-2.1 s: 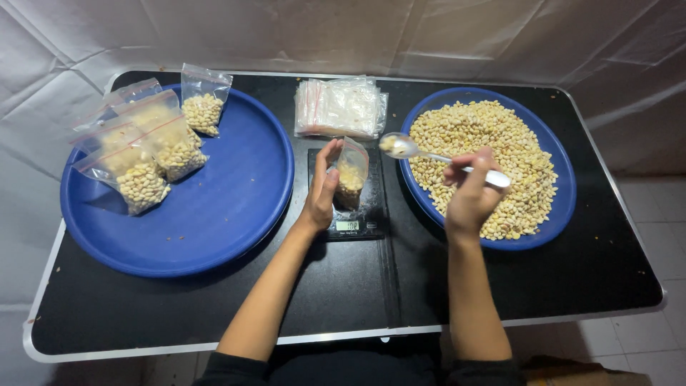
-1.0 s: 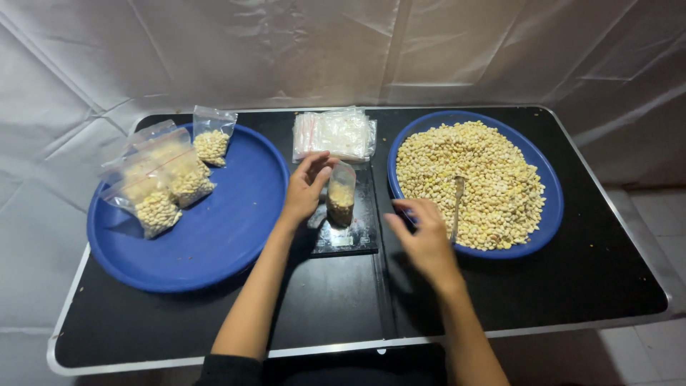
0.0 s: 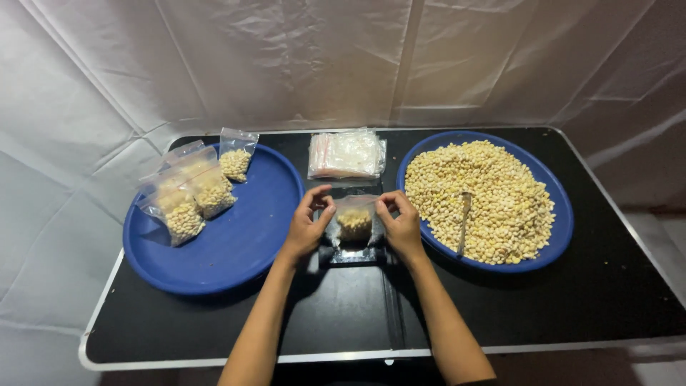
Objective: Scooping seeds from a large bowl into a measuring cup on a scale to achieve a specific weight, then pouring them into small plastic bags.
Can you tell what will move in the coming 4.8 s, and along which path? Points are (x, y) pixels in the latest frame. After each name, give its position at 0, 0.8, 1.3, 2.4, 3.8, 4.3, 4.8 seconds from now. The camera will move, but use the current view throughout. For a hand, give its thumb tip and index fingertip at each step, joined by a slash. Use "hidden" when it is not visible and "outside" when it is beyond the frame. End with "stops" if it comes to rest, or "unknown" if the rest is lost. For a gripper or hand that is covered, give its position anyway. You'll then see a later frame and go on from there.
small zip bag of seeds: (355, 219) (349, 219) (347, 219) (348, 223) (349, 223) (345, 220) (337, 214)
left hand: (335, 209)/(330, 186) (338, 212)/(334, 211) (335, 209)/(333, 212) (343, 213)/(343, 214) (344, 216)/(342, 216) (335, 212)/(332, 213) (326, 202)/(325, 203)
right hand: (377, 201)/(378, 202) (368, 205)/(369, 206) (368, 207)/(370, 211) (361, 213)/(364, 215) (360, 214)/(363, 217) (370, 208)/(372, 211) (370, 209)/(372, 210)

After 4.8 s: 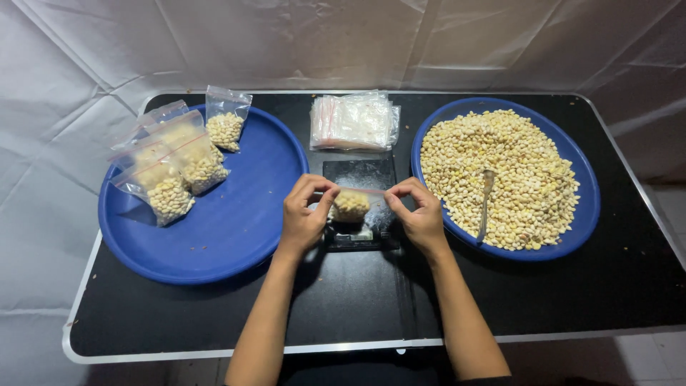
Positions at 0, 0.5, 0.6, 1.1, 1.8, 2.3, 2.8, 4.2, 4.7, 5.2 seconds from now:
small zip bag of seeds: (350, 205) (241, 189) (214, 192) (159, 212) (159, 216) (156, 212) (161, 218) stops
left hand: (336, 188)/(335, 189) (207, 173)/(210, 180) (180, 179)/(179, 182) (120, 196)/(117, 196) (157, 219)/(100, 223) (195, 220)/(189, 228) (321, 144)/(310, 137) (356, 133)/(353, 127) (366, 138)/(360, 136) (363, 116)/(367, 116)
right hand: (386, 194)/(387, 196) (393, 185)/(394, 184) (393, 185)/(393, 184) (396, 184)/(396, 185) (398, 184)/(398, 183) (398, 185)/(398, 184) (383, 196)/(385, 196) (365, 119)/(373, 115) (365, 117)/(365, 116) (373, 112)/(370, 110)

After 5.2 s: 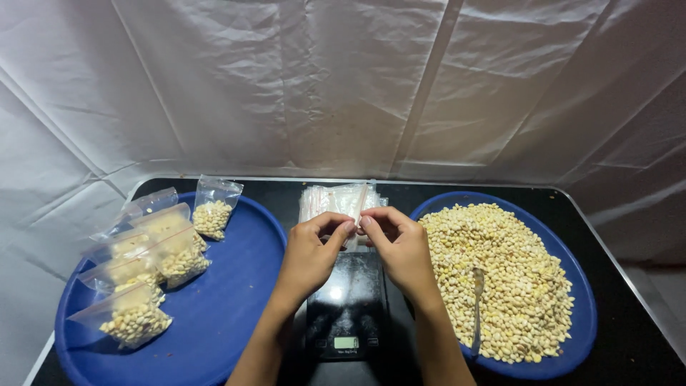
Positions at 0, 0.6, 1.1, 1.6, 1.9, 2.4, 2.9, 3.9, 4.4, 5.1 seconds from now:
clear zip bag with red seal: (359, 208) (358, 209) (357, 214) (373, 219) (367, 214) (363, 213) (365, 217) (363, 223) (384, 220) (350, 214)
left hand: (351, 222)/(355, 221) (359, 243)/(355, 241) (359, 248)/(350, 244) (363, 242)/(358, 240) (360, 243)/(356, 240) (361, 245)/(357, 241) (363, 245)/(358, 244) (364, 245)/(361, 233) (354, 231)/(349, 237) (335, 228)/(331, 234)
right hand: (361, 219)/(359, 215) (358, 234)/(357, 228) (355, 234)/(352, 237) (365, 230)/(363, 235) (360, 231)/(361, 222) (356, 235)/(355, 227) (362, 230)/(361, 231) (355, 237)/(360, 239) (362, 235)/(366, 239) (360, 227)/(365, 218)

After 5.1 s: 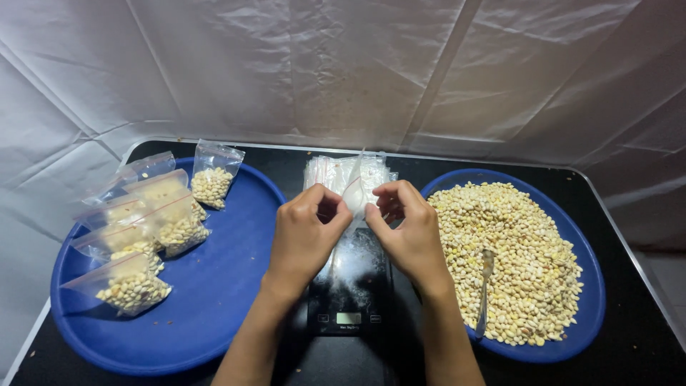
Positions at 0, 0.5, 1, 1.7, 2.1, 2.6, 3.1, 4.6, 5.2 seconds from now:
clear zip bag with red seal: (359, 191) (375, 217) (372, 211) (369, 196) (369, 193) (360, 196) (356, 202) (376, 209) (374, 245)
left hand: (343, 206)/(338, 213) (352, 207)/(347, 203) (347, 198)/(348, 196) (352, 194)/(348, 189) (353, 194)/(350, 190) (343, 190)/(333, 186) (330, 176)/(331, 182) (404, 248)/(390, 180) (404, 270)/(369, 215)
right hand: (369, 206)/(376, 197) (387, 214)/(395, 221) (396, 215)/(403, 214) (403, 195)/(415, 197) (405, 193)/(399, 185) (395, 205)/(401, 213) (389, 220)/(396, 226) (400, 197)/(387, 202) (443, 217)/(434, 216)

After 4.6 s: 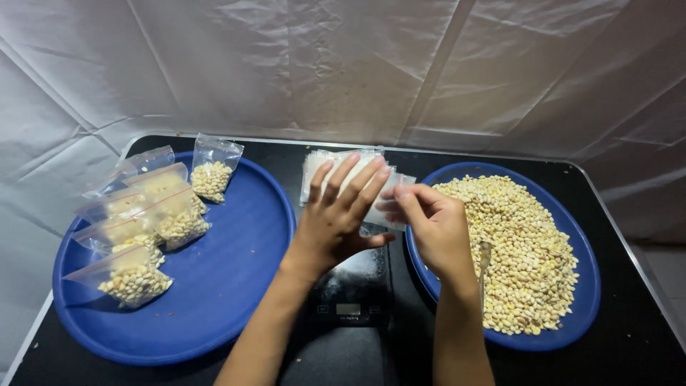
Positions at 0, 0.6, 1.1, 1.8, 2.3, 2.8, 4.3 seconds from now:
clear zip bag with red seal: (375, 199) (374, 234) (381, 241) (371, 214) (388, 192) (393, 180) (352, 204)
left hand: (403, 238)/(389, 170) (403, 259)/(369, 205) (406, 264)/(383, 216) (398, 238)/(369, 179) (382, 215)/(356, 164) (347, 185)/(354, 175) (399, 221)/(376, 167)
right hand: (399, 188)/(386, 193) (441, 206)/(433, 205) (392, 224)/(401, 226) (360, 255)/(377, 220) (430, 199)/(421, 206) (441, 193)/(433, 193) (374, 214)/(366, 211)

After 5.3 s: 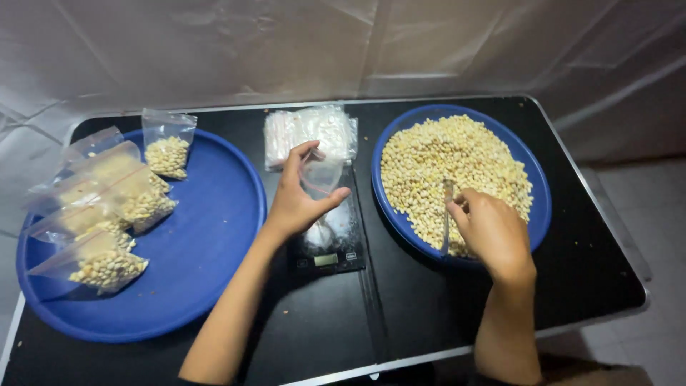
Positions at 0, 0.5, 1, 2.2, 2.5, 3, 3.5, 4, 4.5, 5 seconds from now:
metal spoon: (447, 217) (459, 199) (451, 199) (431, 173) (393, 174) (361, 181) (357, 194) (510, 186) (476, 202) (468, 193)
clear zip bag with red seal: (320, 180) (323, 194) (328, 192) (355, 195) (352, 195) (342, 193) (342, 194) (336, 192) stops
left hand: (347, 194)/(316, 144) (351, 205)/(322, 159) (355, 207)/(325, 161) (379, 211)/(354, 166) (374, 211)/(349, 163) (367, 209)/(339, 162) (366, 212)/(338, 163) (361, 213)/(333, 161) stops
right hand: (450, 206)/(459, 210) (476, 223)/(474, 221) (451, 196)/(454, 200) (436, 169)/(450, 170) (397, 172)/(412, 172) (367, 180)/(383, 188) (367, 197)/(369, 201) (523, 183)/(529, 186) (494, 196)/(483, 197) (512, 183)/(486, 186)

